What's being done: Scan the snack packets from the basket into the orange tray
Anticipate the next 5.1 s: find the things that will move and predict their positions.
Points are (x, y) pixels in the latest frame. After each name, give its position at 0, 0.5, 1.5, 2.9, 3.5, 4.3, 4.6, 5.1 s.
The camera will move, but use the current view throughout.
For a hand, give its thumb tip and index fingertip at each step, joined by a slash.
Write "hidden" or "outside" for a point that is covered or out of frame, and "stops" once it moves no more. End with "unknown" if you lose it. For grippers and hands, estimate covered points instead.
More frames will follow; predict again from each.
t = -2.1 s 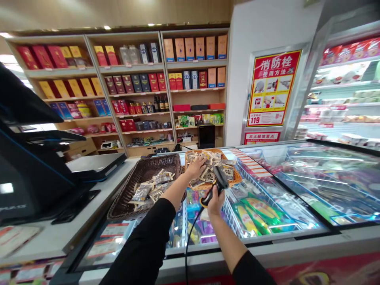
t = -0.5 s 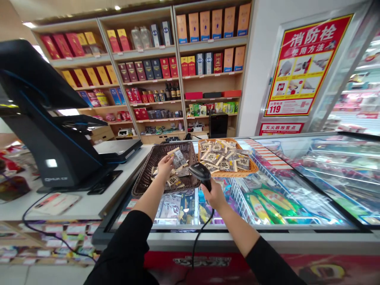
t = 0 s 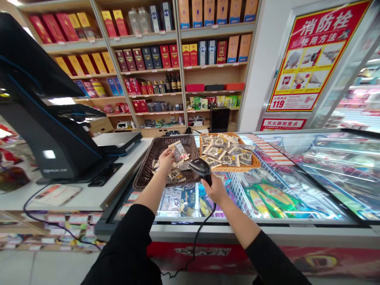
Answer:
black handheld barcode scanner: (202, 170) (225, 163) (215, 164) (208, 169) (244, 164) (226, 164) (217, 168) (208, 168)
small beige snack packet: (179, 152) (189, 137) hidden hidden hidden hidden hidden hidden
small beige snack packet: hidden hidden (180, 156) (187, 154) (225, 144) hidden hidden hidden
small beige snack packet: hidden hidden hidden hidden hidden hidden (169, 159) (188, 156)
left hand: (176, 150)/(174, 148) (188, 141)/(187, 140) (183, 166)/(183, 160) (187, 158)/(187, 152) (230, 158)/(231, 146) (183, 161)/(182, 156) (173, 164)/(170, 161) (188, 160)/(189, 155)
right hand: (202, 179)/(202, 177) (221, 169)/(219, 171) (212, 171)/(212, 175) (207, 175)/(207, 178) (246, 165)/(237, 168) (227, 166)/(223, 167) (216, 170)/(215, 172) (207, 175)/(208, 179)

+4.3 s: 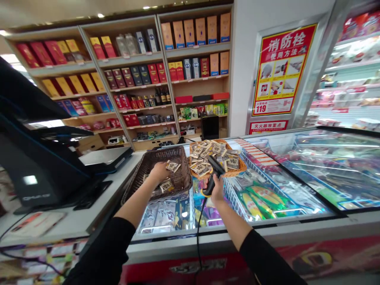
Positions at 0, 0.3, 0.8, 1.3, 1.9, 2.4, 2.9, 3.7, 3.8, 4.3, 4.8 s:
black handheld barcode scanner: (214, 171) (206, 176) (198, 177) (198, 177) (244, 168) (242, 167) (205, 176) (206, 176) (206, 176) (202, 176) (199, 177)
small beige snack packet: hidden (160, 172) (178, 166) (178, 167) (223, 154) hidden hidden hidden hidden hidden hidden
small beige snack packet: hidden hidden hidden hidden hidden hidden hidden (175, 170) (173, 168) (178, 166) (181, 162)
left hand: (174, 172)/(173, 167) (164, 177)/(161, 174) (178, 170)/(179, 166) (177, 170)/(178, 166) (222, 161)/(229, 157) (221, 158)/(224, 149) (170, 192)/(165, 182) (178, 181)/(176, 171) (174, 175)/(174, 170) (177, 172)/(176, 170) (176, 170)/(177, 168)
right hand: (214, 173)/(212, 174) (204, 179)/(205, 181) (196, 184)/(198, 188) (197, 183)/(198, 185) (246, 169)/(239, 168) (241, 167)/(238, 170) (204, 180)/(205, 181) (204, 180)/(205, 182) (203, 181)/(205, 183) (200, 183)/(201, 184) (196, 185)/(197, 185)

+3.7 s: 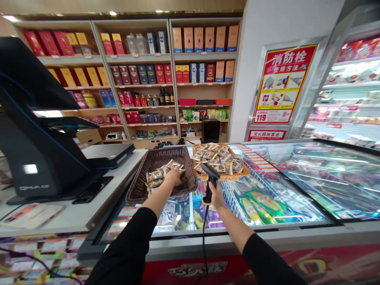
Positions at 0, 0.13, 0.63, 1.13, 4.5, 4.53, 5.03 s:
black handheld barcode scanner: (211, 177) (210, 177) (207, 177) (204, 177) stops
small beige snack packet: (178, 170) (176, 168) (181, 166) (185, 162) hidden hidden hidden
left hand: (181, 181)/(178, 171) (177, 175)/(177, 170) (180, 172)/(180, 170) (180, 169)/(181, 168) unknown
right hand: (209, 181)/(209, 183) (208, 181)/(209, 184) (205, 183)/(205, 185) (202, 186)/(202, 186) (200, 186)/(201, 188) stops

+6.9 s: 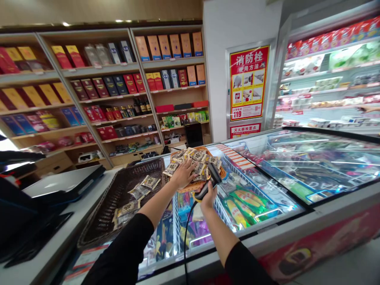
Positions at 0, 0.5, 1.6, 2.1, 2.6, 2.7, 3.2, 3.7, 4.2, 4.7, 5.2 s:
black handheld barcode scanner: (211, 178) (181, 193) (182, 191) (179, 192) (201, 183) (204, 180) (206, 179) (192, 185) (191, 186) (181, 193) (176, 196)
small beige snack packet: hidden hidden (155, 175) (160, 180) (163, 164) (176, 158) hidden hidden hidden hidden hidden
small beige snack packet: (140, 192) (140, 192) (140, 192) (140, 192) (140, 192) (140, 192) (140, 192) (139, 189) (136, 188) (152, 179) (151, 181)
left hand: (197, 174)/(197, 162) (136, 208)/(136, 203) (156, 180)/(154, 180) (160, 184)/(156, 183) (161, 170)/(163, 162) (170, 165)/(177, 157) (192, 165)/(194, 157) (140, 194)/(140, 185) (145, 192)/(138, 187) (155, 179)/(153, 177) (154, 181)/(153, 178)
right hand: (210, 180)/(208, 181) (179, 199)/(181, 201) (180, 200)/(182, 202) (177, 201)/(178, 203) (197, 187)/(198, 189) (201, 185)/(202, 188) (201, 183)/(202, 187) (189, 191)/(191, 193) (189, 192)/(191, 192) (181, 203)/(182, 204) (177, 207)/(177, 205)

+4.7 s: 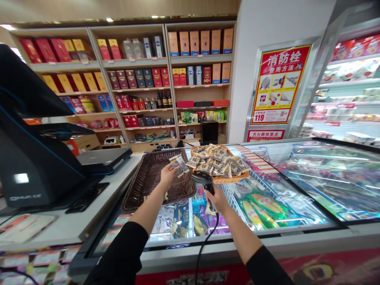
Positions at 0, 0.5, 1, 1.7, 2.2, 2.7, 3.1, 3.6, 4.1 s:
black handheld barcode scanner: (205, 181) (201, 183) (207, 180) (231, 175) (216, 177) (211, 179) (200, 180) stops
small beige snack packet: (179, 165) (179, 167) (179, 165) (200, 156) hidden hidden hidden hidden hidden
small beige snack packet: (160, 195) (160, 195) (160, 195) (160, 195) (156, 195) (184, 168) (188, 170) (187, 171) (186, 172)
left hand: (181, 165)/(179, 164) (180, 167)/(178, 165) (180, 166)/(178, 162) (193, 164)/(204, 160) (160, 199)/(160, 193) (184, 165)/(183, 164) (186, 173)/(188, 168) (187, 177)/(188, 169) (188, 176)/(189, 168)
right hand: (204, 190)/(205, 191) (201, 194)/(200, 191) (207, 188)/(207, 189) (228, 178)/(228, 181) (213, 183)/(214, 183) (208, 187)/(209, 189) (200, 192)/(201, 193) stops

